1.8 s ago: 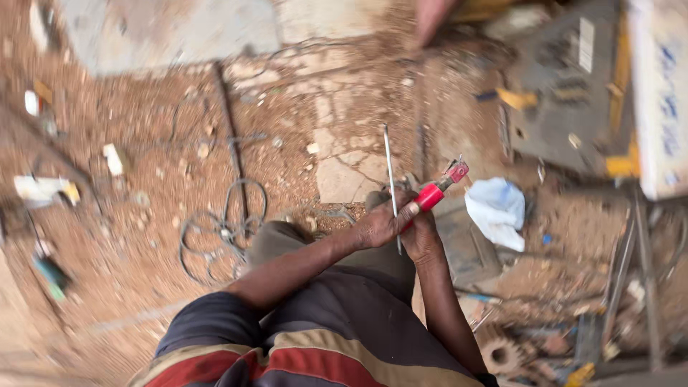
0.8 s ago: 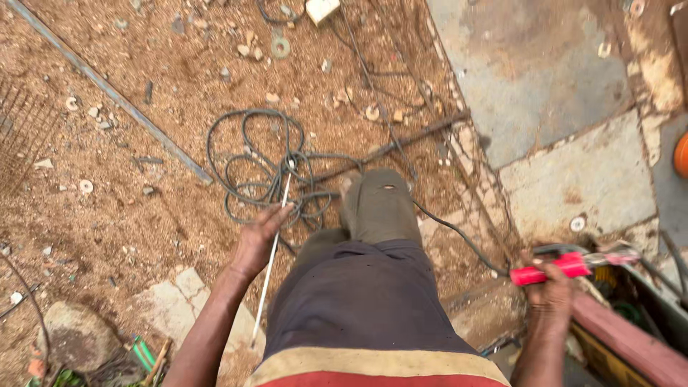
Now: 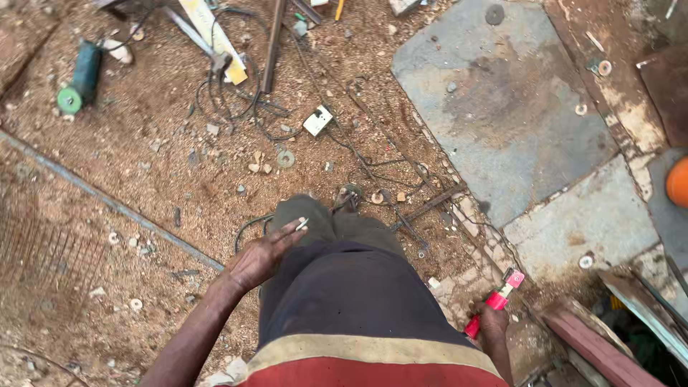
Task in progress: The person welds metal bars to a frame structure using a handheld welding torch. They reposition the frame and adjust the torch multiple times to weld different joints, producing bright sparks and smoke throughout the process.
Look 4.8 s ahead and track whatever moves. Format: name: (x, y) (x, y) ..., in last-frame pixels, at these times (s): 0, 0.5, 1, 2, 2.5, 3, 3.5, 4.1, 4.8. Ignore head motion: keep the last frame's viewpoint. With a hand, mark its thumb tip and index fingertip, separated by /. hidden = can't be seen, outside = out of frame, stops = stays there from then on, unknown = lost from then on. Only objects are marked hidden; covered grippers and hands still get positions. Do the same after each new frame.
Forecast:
red electrode holder: (497, 301) (547, 349) (601, 73) outside outside outside outside (489, 29) (505, 1)
grey welding rod: (300, 226) (291, 90) outside outside outside outside outside outside outside
left hand: (271, 254)/(298, 233) (292, 106)/(296, 102) (358, 1)/outside outside outside outside outside outside outside
right hand: (473, 302)/(476, 295) (489, 255)/(494, 254) (564, 90)/(573, 90) outside outside outside outside (473, 34)/(477, 30) (492, 2)/(493, 8)

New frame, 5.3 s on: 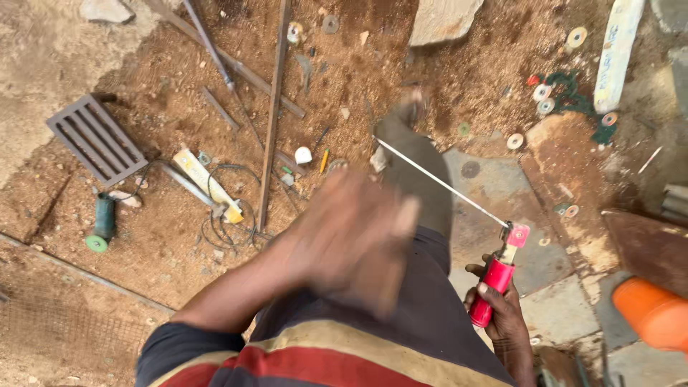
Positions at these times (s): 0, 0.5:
red electrode holder: (499, 273) outside
left hand: (401, 211)/(406, 178) outside
right hand: (483, 289)/(489, 262) outside

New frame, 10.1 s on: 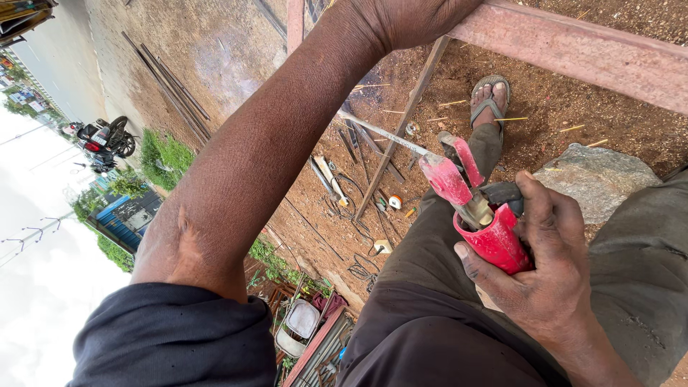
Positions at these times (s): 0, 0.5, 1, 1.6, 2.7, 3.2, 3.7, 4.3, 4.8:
red electrode holder: (484, 220) (493, 207) (533, 149) (535, 114) (555, 167) (548, 172) (549, 170) stops
grey welding rod: (371, 127) (372, 117) (409, 83) (411, 60) (391, 62) (386, 57) (392, 68) stops
right hand: (463, 253)/(525, 175) (475, 241)/(534, 163) (515, 191)/(539, 112) (519, 149)/(523, 87) (528, 120)/(520, 99) (522, 124)/(514, 106) (523, 118)/(515, 100) stops

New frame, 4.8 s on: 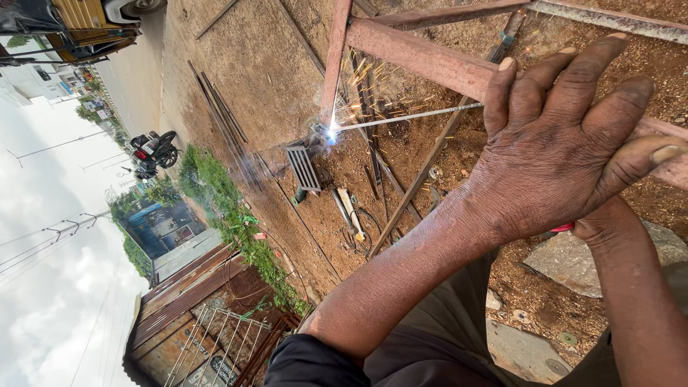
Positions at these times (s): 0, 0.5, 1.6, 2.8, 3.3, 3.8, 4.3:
red electrode holder: (562, 228) (562, 226) (541, 314) (370, 286) (344, 274) (425, 342) (444, 306)
grey welding rod: (417, 115) (418, 113) (457, 155) (321, 160) (309, 160) (400, 196) (388, 168)
black welding cable: hidden hidden (466, 341) (384, 303) (384, 312) (462, 362) (454, 340)
right hand: (538, 171)/(531, 158) (541, 174)/(535, 162) (495, 322)/(580, 286) (375, 300)/(370, 271) (354, 298)/(333, 265) (411, 350)/(436, 353) (414, 318)/(476, 302)

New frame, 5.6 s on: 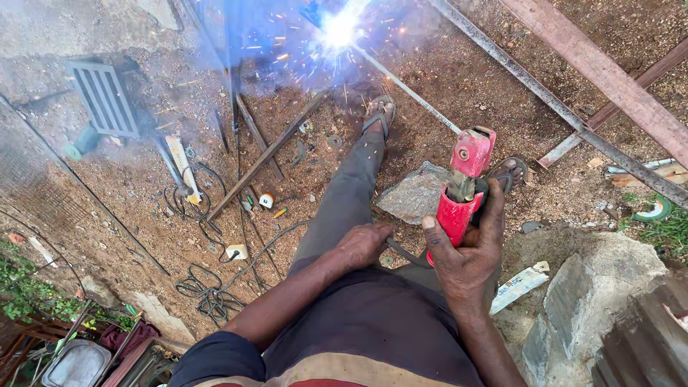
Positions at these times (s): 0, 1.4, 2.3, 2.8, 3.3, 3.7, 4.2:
red electrode holder: (460, 197) (488, 183) (417, 223) (413, 220) (421, 222) (414, 224) (399, 219)
grey welding rod: (404, 87) (451, 87) (386, 124) (369, 105) (392, 121) (391, 129) (358, 104)
black welding cable: (403, 253) (418, 245) (384, 257) (381, 257) (384, 258) (327, 233) (322, 233)
left hand: (387, 244)/(392, 226) (394, 239)/(396, 230) (380, 252)/(382, 242) (381, 254)/(383, 242) (383, 255)/(385, 240) (376, 266)/(390, 215) (383, 268)/(390, 215)
right hand: (427, 219)/(491, 180) (451, 206)/(519, 172) (390, 232)/(452, 221) (390, 232)/(447, 219) (393, 234)/(451, 231) (388, 235)/(446, 228) (377, 233)/(436, 222)

